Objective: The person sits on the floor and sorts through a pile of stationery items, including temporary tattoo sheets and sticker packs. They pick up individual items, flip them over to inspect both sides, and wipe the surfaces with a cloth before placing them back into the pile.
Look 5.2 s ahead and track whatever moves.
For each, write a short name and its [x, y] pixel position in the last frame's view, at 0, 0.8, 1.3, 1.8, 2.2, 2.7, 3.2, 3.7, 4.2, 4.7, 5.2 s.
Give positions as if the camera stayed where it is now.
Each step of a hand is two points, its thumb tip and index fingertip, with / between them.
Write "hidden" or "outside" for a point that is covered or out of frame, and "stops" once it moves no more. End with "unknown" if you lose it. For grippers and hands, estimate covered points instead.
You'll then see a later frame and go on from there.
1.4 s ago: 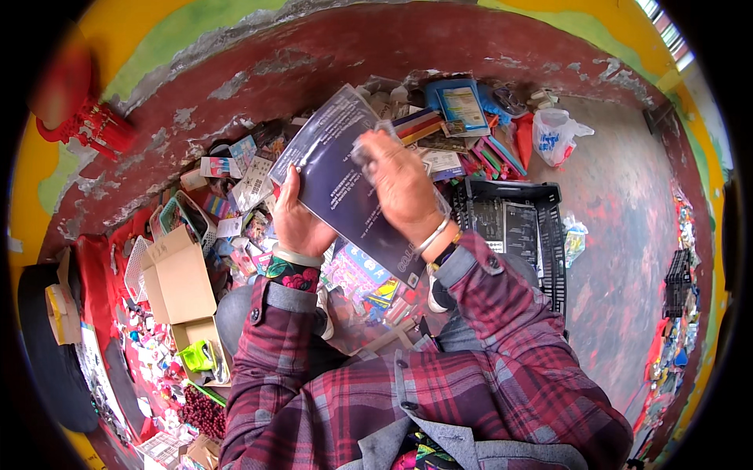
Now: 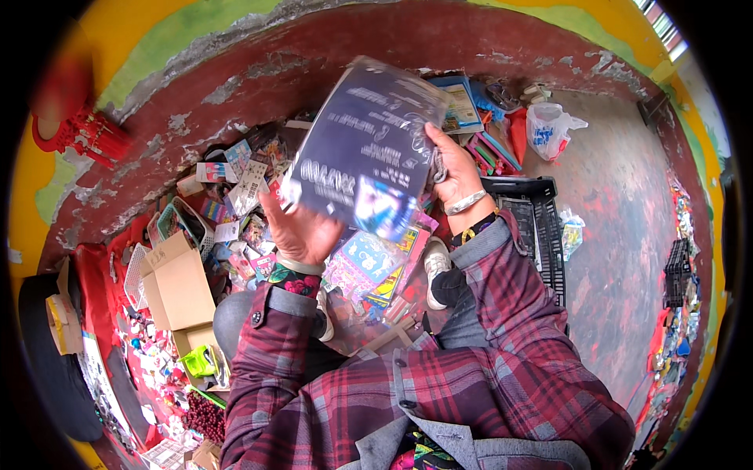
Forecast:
navy temporary tattoo pack with letter designs: [367, 143] [354, 135] [381, 167] [423, 200] [423, 200] [387, 165] [377, 162] [353, 157] [344, 164] [355, 205] [349, 182]
grey wiping cloth: [435, 164] [402, 189] [387, 154] [373, 146] [374, 153] [337, 197] [334, 211] [322, 215] [446, 153] [445, 208] [430, 201]
left hand: [256, 193]/[317, 159] [323, 192]/[311, 160] [345, 217]/[347, 163] [376, 244]/[382, 182] [370, 243]/[387, 182] [330, 203]/[344, 178] [288, 177]/[340, 161] [295, 178]/[315, 166] [265, 194]/[270, 159] [264, 193]/[296, 166] [289, 195]/[323, 176]
right hand: [427, 127]/[416, 127] [407, 147]/[391, 151] [395, 139]/[396, 117] [377, 161]/[371, 142] [380, 164]/[373, 143] [355, 199]/[342, 179] [347, 207]/[331, 191] [337, 226]/[320, 211] [444, 137]/[433, 121] [423, 193]/[415, 189] [409, 169]/[411, 180]

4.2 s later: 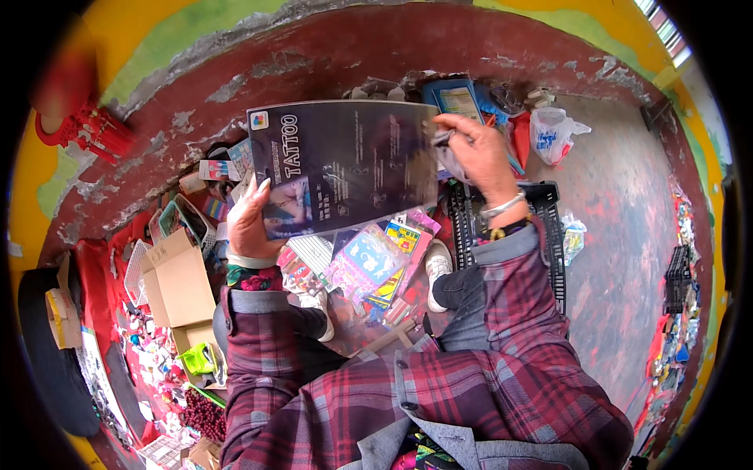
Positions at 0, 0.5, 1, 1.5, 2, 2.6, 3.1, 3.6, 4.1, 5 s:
navy temporary tattoo pack with letter designs: [347, 164] [357, 205] [352, 182] [348, 185] [353, 179] [312, 164] [311, 166] [310, 165] [297, 158] [354, 159]
grey wiping cloth: [449, 155] [447, 210] [433, 203] [448, 147] [341, 191] [351, 206] [324, 233] [350, 204] [393, 209] [404, 192]
left hand: [268, 193]/[273, 158] [267, 192]/[299, 165] [291, 194]/[325, 176] [305, 188]/[323, 176] [314, 176]/[337, 170] [265, 169]/[299, 149] [265, 177]/[286, 156] [264, 177]/[285, 156] [243, 173]/[261, 153] [313, 176]/[333, 162]
right hand: [448, 139]/[437, 123] [425, 194]/[417, 190] [412, 170]/[414, 181] [454, 119]/[439, 119] [348, 199]/[338, 176] [364, 213]/[348, 203] [340, 237]/[326, 224] [360, 208]/[351, 196] [391, 167]/[369, 177] [400, 150]/[395, 163]

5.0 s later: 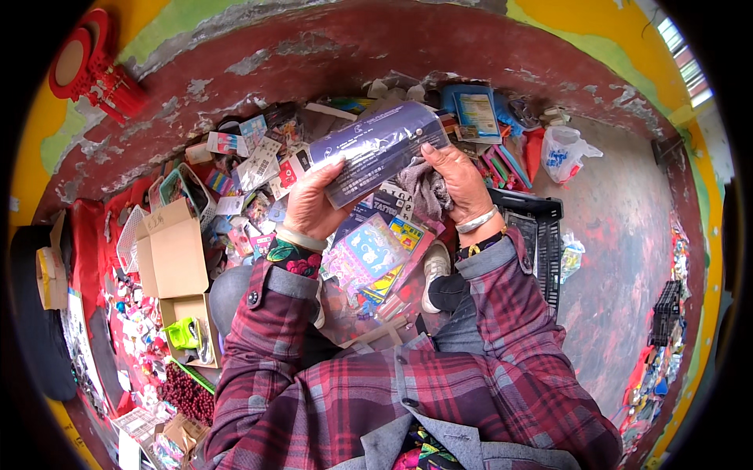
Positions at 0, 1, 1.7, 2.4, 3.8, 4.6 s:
navy temporary tattoo pack with letter designs: [379, 148] [346, 131] [364, 140] [355, 117] [412, 160] [377, 194]
grey wiping cloth: [425, 188] [353, 200] [395, 164] [365, 193] hidden [473, 192]
left hand: [335, 160]/[357, 148] [333, 157]/[368, 155] [343, 158]/[373, 148] [343, 163]/[373, 155] [381, 199]/[376, 193] [328, 151]/[335, 159]
right hand: [426, 146]/[420, 158] [369, 203]/[354, 188] [403, 175]/[391, 163] [390, 191]/[375, 176] [435, 183]/[434, 174] [451, 164]/[447, 163]

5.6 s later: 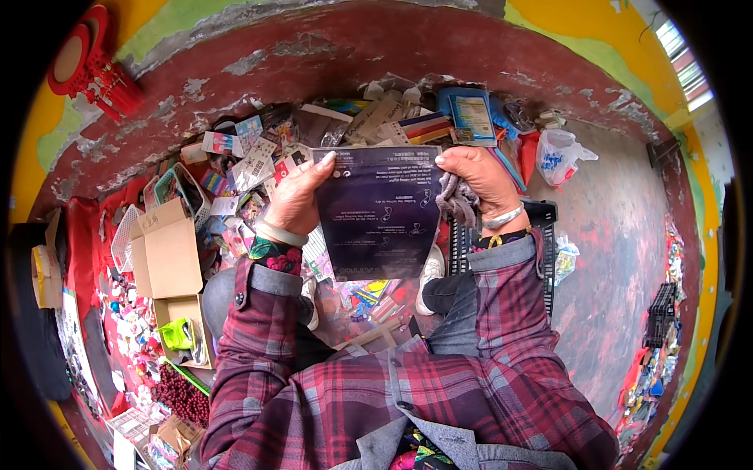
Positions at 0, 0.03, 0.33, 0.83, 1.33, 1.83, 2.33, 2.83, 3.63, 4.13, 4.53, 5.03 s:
navy temporary tattoo pack with letter designs: [378, 209] [378, 209] [375, 194] [404, 213] [396, 206] [388, 201] [395, 188] [379, 199] [377, 156] [362, 139] [345, 121] [385, 194]
grey wiping cloth: [456, 200] [456, 200] [469, 144] [367, 176] [352, 182] [395, 147] [350, 178] [473, 154] [441, 177] [412, 193] [489, 198] [493, 278]
left hand: [327, 157]/[341, 158] [326, 156]/[342, 157] [334, 155]/[356, 154] [366, 191]/[378, 169] [366, 203]/[382, 171] [365, 197]/[380, 163] [357, 196]/[372, 165] [308, 165]/[323, 144] [308, 149]/[314, 135] [301, 152]/[324, 136] [236, 155]/[261, 122] [257, 221]/[284, 185]
right hand: [444, 157]/[439, 167] [444, 155]/[439, 165] [486, 126]/[478, 117] [374, 182]/[370, 163] [372, 190]/[362, 176] [399, 167]/[390, 151] [379, 189]/[365, 173] [489, 128]/[478, 124] [431, 146]/[428, 141] [409, 172]/[404, 157] [493, 152]/[464, 141] [484, 238]/[470, 231]

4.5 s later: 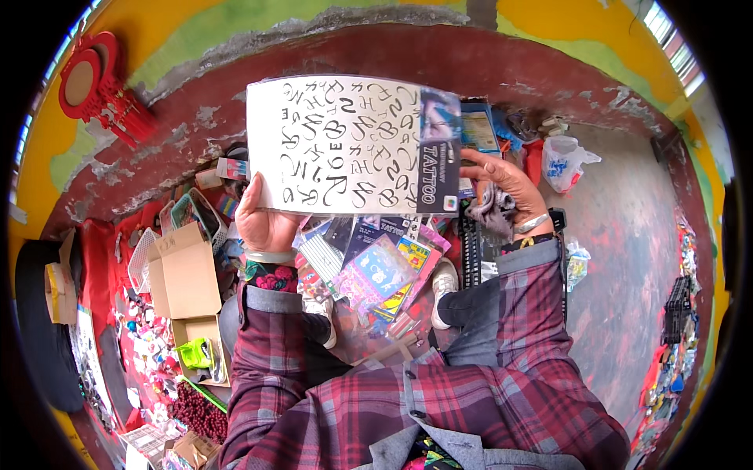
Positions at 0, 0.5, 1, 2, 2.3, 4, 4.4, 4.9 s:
navy temporary tattoo pack with letter designs: [353, 146] [395, 212] [427, 281] [603, 260] [562, 297] [523, 262] hidden hidden
grey wiping cloth: [492, 209] [501, 286] [531, 340] [579, 339] [542, 355] [539, 249] [468, 197] [455, 207]
left hand: [254, 180]/[275, 149] [276, 241]/[299, 207] [324, 285]/[332, 278] [301, 257]/[310, 272] [320, 265]/[324, 281] [340, 270]/[336, 287] [343, 256]/[347, 260] [333, 277]/[330, 269]
right hand: [492, 166]/[466, 157] [490, 248]/[476, 242] [528, 308]/[514, 290] [598, 317]/[600, 307] [557, 341]/[559, 334] [551, 234]/[546, 231] [494, 158]/[475, 153] [460, 172]/[450, 170]

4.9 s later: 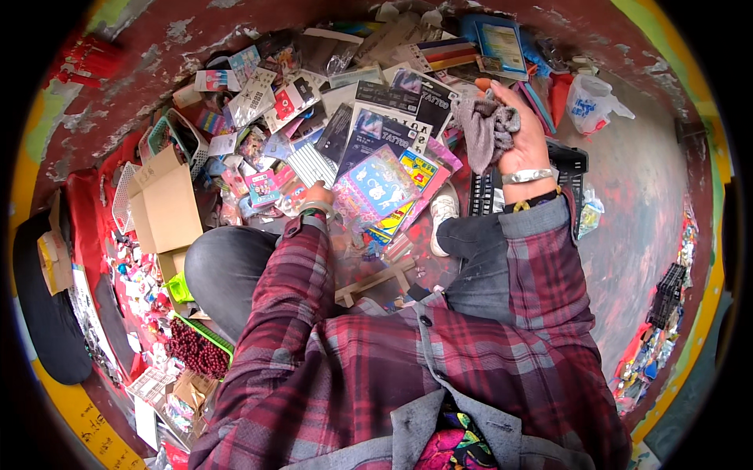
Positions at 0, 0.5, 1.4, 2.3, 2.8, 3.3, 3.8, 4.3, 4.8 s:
grey wiping cloth: [485, 127] [480, 141] [507, 172] [500, 158] [501, 159] stops
pink and blue cat sticker pack: [374, 189] [375, 192] [370, 180] [373, 111] [373, 119] [372, 131] [375, 126] [380, 129] [388, 124]
left hand: [327, 191]/[323, 182] [329, 196]/[327, 192] [278, 120]/[290, 109] [281, 93]/[289, 92] [276, 78]/[282, 98] [288, 81]/[291, 64] [283, 91]/[281, 59] [278, 86]/[281, 76] [224, 82]/[232, 73]
right hand: [497, 85]/[482, 80] [490, 90]/[473, 90] [486, 133]/[460, 121] [483, 114]/[466, 110] [481, 117]/[468, 119] [478, 122]/[464, 120] [481, 118]/[467, 119] stops

